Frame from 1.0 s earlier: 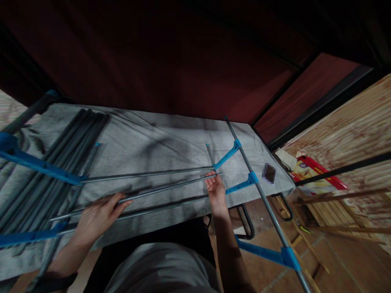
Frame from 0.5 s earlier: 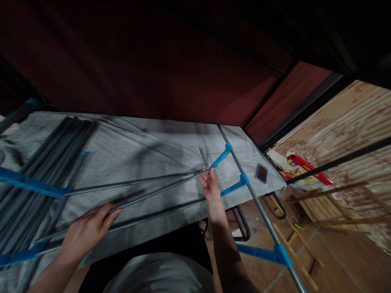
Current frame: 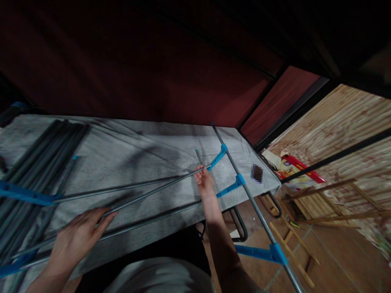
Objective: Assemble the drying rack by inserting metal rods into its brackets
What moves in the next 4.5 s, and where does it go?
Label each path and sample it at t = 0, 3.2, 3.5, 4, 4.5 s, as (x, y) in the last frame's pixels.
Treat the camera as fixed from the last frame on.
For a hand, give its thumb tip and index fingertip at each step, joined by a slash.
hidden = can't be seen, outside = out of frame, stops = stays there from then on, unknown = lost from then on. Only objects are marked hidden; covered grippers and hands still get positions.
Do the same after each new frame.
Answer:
gray metal rod: (141, 198) (138, 193) (137, 193) (138, 187) (142, 183)
right hand: (205, 167)/(203, 167) (203, 170)/(204, 173) (203, 170)/(204, 172) (203, 164)/(203, 163) (208, 156)/(208, 156)

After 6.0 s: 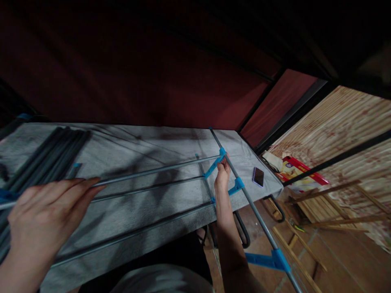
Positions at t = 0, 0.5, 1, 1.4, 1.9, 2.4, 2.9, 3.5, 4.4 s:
gray metal rod: hidden (140, 172) (135, 171) (126, 172) (135, 170) (138, 164) (144, 162) (148, 165) (147, 166)
drying rack frame with blue brackets: (147, 229) hidden hidden hidden (137, 244) (137, 244) (139, 241) stops

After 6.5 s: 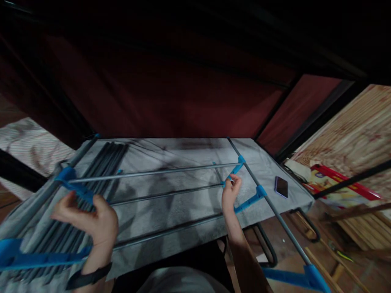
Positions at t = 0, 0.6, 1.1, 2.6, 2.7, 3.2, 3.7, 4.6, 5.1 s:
gray metal rod: (168, 171) (168, 169) (168, 170) (170, 170) (171, 169) (175, 163) stops
drying rack frame with blue brackets: (168, 230) (175, 228) (176, 228) (177, 229) (176, 227) (178, 220) (177, 221) stops
left hand: (110, 199)/(82, 182) (159, 175)/(160, 169) (159, 174)/(159, 171) (94, 201)/(91, 197) (94, 197)/(91, 193) (101, 193)/(97, 190) (103, 193)/(95, 188) (144, 212)/(148, 209) (153, 203)/(158, 202)
right hand: (229, 180)/(230, 173) (239, 168)/(241, 157) (238, 168)/(239, 156) (232, 169)/(232, 167) (232, 167)/(232, 165) (230, 165)/(230, 164) (228, 169)/(229, 166) (209, 196)/(208, 189) (202, 207)/(196, 205)

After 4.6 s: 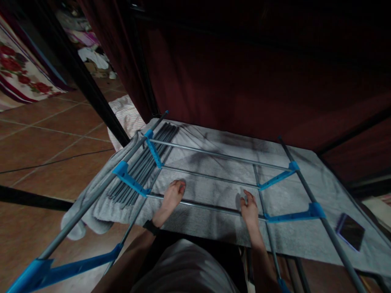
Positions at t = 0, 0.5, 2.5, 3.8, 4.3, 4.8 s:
gray metal rod: hidden hidden hidden (264, 183) (216, 188) (202, 187)
left hand: (182, 187)/(185, 186) (191, 183)/(195, 184) unknown
right hand: (243, 199)/(243, 191) (233, 206)/(227, 201) (233, 206)/(228, 201) (248, 198)/(246, 193) (251, 200)/(250, 194) (252, 197)/(253, 196)

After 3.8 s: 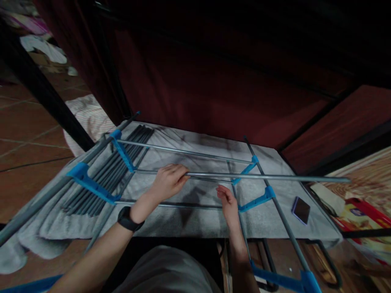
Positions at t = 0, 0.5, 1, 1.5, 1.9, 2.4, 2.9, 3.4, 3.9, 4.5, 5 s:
gray metal rod: (229, 176) (191, 187) (177, 187) (175, 185) (176, 186) (181, 187) (185, 188) stops
left hand: (188, 175)/(188, 175) (164, 190)/(164, 189) (158, 190)/(161, 189) (157, 188)/(160, 187) (160, 189)/(164, 187) (151, 188)/(153, 186) (153, 187)/(152, 181) (139, 183)/(135, 185) (125, 181)/(132, 179) (122, 181)/(128, 180) (134, 180)/(137, 180)
right hand: (220, 192)/(219, 188) (222, 194)/(222, 189) (224, 191)/(224, 190) (232, 193)/(235, 193) (233, 194)/(236, 195) (237, 193)/(238, 196) (228, 194)/(228, 195) (231, 195)/(231, 196) stops

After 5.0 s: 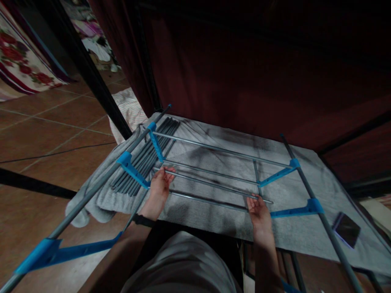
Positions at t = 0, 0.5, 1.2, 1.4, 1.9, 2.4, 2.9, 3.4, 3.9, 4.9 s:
gray metal rod: (211, 184) (211, 184) (194, 171) (188, 167) (193, 135) (237, 165) (219, 176) (195, 178) (194, 178) (201, 183)
left hand: (164, 168)/(167, 169) (188, 174)/(187, 175) (213, 179)/(211, 172) (214, 178)/(213, 169) (208, 158)/(207, 143) (217, 173)/(223, 163) (206, 178)/(214, 171) (201, 182)/(206, 177) (202, 184)/(206, 180) (183, 180)/(184, 179)
right hand: (258, 197)/(259, 198) (257, 198)/(259, 199) (249, 195)/(251, 194) (239, 192)/(242, 190) (229, 195)/(227, 190) (232, 196)/(232, 191) (234, 195)/(235, 191) (240, 194)/(242, 192) (247, 190)/(247, 191) (262, 193)/(262, 193)

